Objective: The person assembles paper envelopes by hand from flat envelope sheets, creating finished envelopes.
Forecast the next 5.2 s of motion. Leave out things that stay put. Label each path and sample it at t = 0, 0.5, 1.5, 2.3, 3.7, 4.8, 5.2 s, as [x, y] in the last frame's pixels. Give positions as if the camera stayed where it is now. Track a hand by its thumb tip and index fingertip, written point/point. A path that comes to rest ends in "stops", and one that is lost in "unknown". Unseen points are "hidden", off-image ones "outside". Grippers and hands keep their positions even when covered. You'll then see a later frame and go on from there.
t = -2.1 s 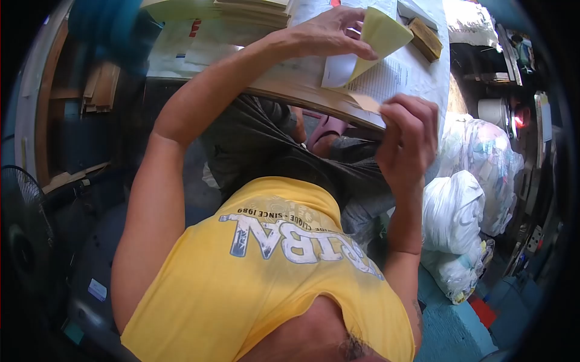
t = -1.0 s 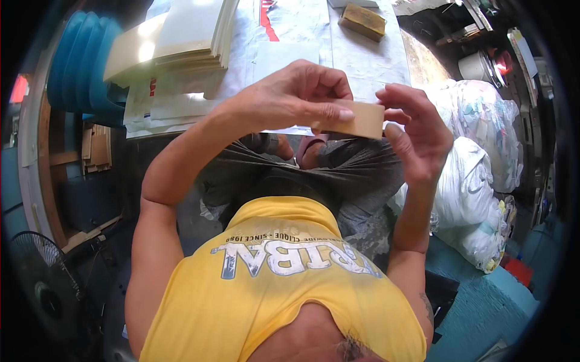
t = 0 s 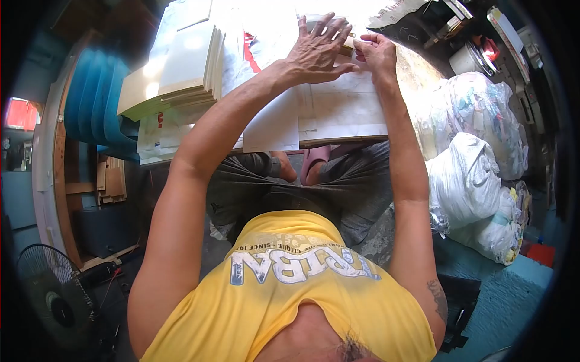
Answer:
brown paper tape strip: [347, 41] [345, 39] [377, 33] [344, 51] hidden [270, 151] [273, 147]
left hand: [354, 68]/[352, 26] [354, 83]/[354, 34] [384, 31]/[377, 27] [356, 72]/[365, 29] unknown
right hand: [353, 40]/[359, 37] [356, 42]/[362, 37] [394, 43]/[404, 29] [361, 43]/[356, 46] unknown

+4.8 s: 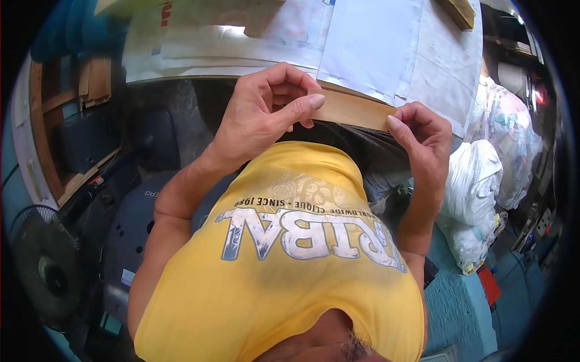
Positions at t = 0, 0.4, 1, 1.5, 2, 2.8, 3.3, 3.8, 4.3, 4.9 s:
brown paper tape strip: [353, 110] [353, 101] [353, 98] [354, 98] [354, 98] [354, 98] [353, 96] [358, 98] [359, 99] [349, 94]
left hand: [319, 102]/[318, 93] [318, 85]/[316, 82] [321, 81]/[316, 82] [320, 82]/[315, 83] [320, 82]/[313, 84] [319, 80]/[311, 84] [321, 79]/[310, 85] [340, 77]/[340, 33] [346, 83]/[354, 40] [315, 71]/[357, 46]
right hand: [389, 120]/[391, 123] [389, 110]/[387, 117] [388, 105]/[387, 114] [388, 105]/[386, 112] [388, 105]/[387, 113] [388, 104]/[387, 113] [387, 102]/[387, 115] [380, 94]/[405, 91] [384, 94]/[415, 79] [406, 107]/[423, 95]

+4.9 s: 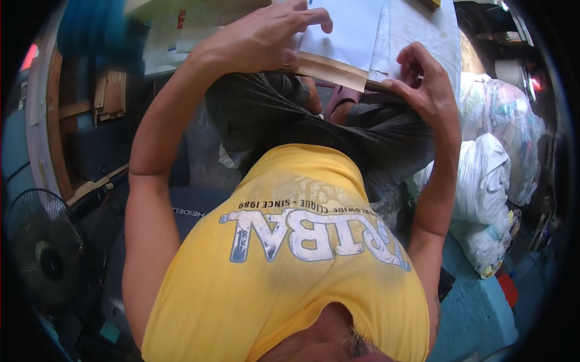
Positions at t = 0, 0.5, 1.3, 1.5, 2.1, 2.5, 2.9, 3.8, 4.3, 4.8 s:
white paper pad with yellow sheets: [344, 31] [347, 51] [350, 21] [351, 13] [351, 38] [351, 42] [352, 43] [350, 41] [349, 40] [352, 31]
brown paper tape strip: [332, 71] [350, 93] outside [352, 63] [352, 81] [348, 78] [347, 74] [347, 73] [346, 69] [357, 68]
left hand: [301, 56]/[330, 29] [358, 20]/outside outside [324, 48]/[350, 36] [334, 74]/[342, 58] [321, 72]/[341, 47] [317, 71]/[337, 40] [319, 63]/[317, 56] [319, 59]/[316, 50] [321, 80]/[340, 70]
right hand: [387, 79]/[401, 66] [358, 101]/[360, 87] [455, 14]/outside [391, 60]/[384, 45] [375, 82]/[379, 65] [366, 82]/[384, 49] [379, 85]/[389, 46] [382, 76]/[383, 73] [379, 74]/[386, 70] [392, 83]/[400, 65]

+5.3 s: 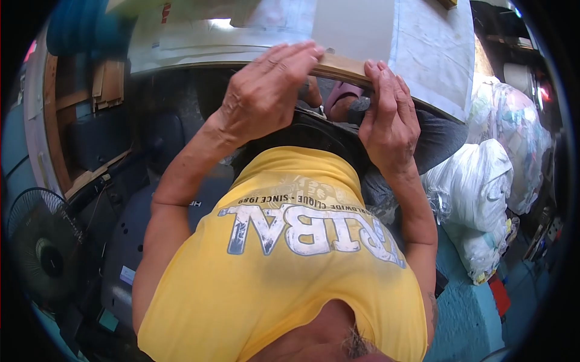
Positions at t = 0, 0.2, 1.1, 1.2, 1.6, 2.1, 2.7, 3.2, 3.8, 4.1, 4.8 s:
white paper pad with yellow sheets: [355, 29] [355, 29] [355, 29] [355, 29] [355, 29] [355, 29] [355, 29] [312, 31] outside outside outside
brown paper tape strip: [344, 67] [348, 68] [348, 68] [348, 68] [348, 68] [348, 68] [348, 68] [336, 83] outside outside outside
left hand: [287, 74]/[311, 51] [293, 74]/[315, 54] [294, 67]/[300, 61] [287, 67]/[297, 61] [332, 76]/[324, 68] [335, 74]/[321, 61] [285, 57]/[281, 35] [303, 73]/[307, 47] outside unknown
right hand: [376, 94]/[379, 68] [355, 92]/[354, 63] [381, 81]/[393, 70] [371, 78]/[381, 64] [390, 86]/[402, 63] [383, 75]/[397, 55] [399, 83]/[401, 55] [385, 86]/[368, 65] outside outside outside

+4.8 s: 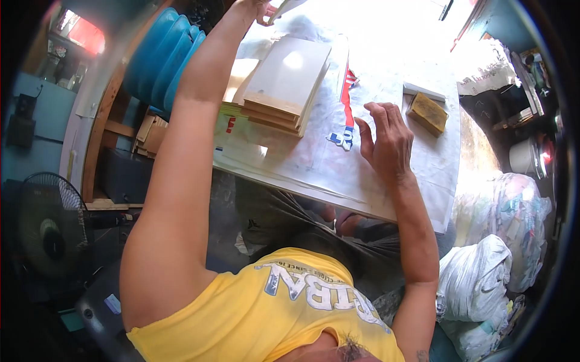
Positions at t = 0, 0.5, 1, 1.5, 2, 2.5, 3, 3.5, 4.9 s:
white paper pad with yellow sheets: [288, 7] [379, 186] [392, 186] [389, 180] [385, 177] [382, 166] [375, 153] [369, 172] [354, 175]
brown paper tape strip: hidden hidden hidden hidden hidden [353, 184] [350, 183] [361, 231] [441, 122]
left hand: outside [343, 191]/[391, 172] [376, 198]/[390, 180] [367, 194]/[378, 188] [378, 174]/[368, 169] [377, 157]/[368, 162] [371, 145]/[370, 151] [350, 198]/[355, 155] [433, 151]/[443, 111]
right hand: [363, 118]/[368, 107] [440, 182]/[444, 168] [417, 214]/[433, 207] [390, 224]/[401, 219] [381, 216]/[387, 209] [361, 200]/[363, 186] [365, 188]/[359, 177] [388, 240]/[384, 229] [447, 124]/[446, 129]

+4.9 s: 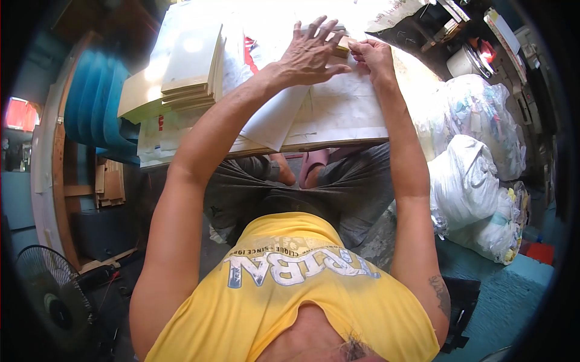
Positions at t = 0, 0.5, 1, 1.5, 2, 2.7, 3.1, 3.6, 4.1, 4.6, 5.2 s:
white paper pad with yellow sheets: [275, 118] [275, 118] [275, 118] [275, 118] [275, 118] [275, 118] [275, 118] [275, 118] [286, 105] [279, 102] [279, 102]
brown paper tape strip: [343, 43] [345, 47] [385, 51] [356, 22] [342, 49] [353, 52] [382, 61] [333, 154] [303, 173] [281, 169] [285, 137]
left hand: [345, 69]/[339, 32] [350, 68]/[341, 35] [366, 64]/[375, 36] [352, 19]/[342, 21] [349, 70]/[357, 28] [345, 73]/[358, 34] [349, 66]/[356, 28] [322, 37]/[320, 13] [292, 134]/[289, 103] [252, 169]/[281, 165] [259, 134]/[261, 138]
right hand: [351, 43]/[352, 47] [355, 45]/[355, 51] [392, 65]/[394, 58] [370, 48]/[364, 44] [355, 47]/[352, 50] [361, 55]/[362, 62] [397, 75]/[399, 78] [359, 173]/[355, 168] [329, 202]/[325, 193] [313, 169]/[308, 159] [310, 131]/[313, 137]

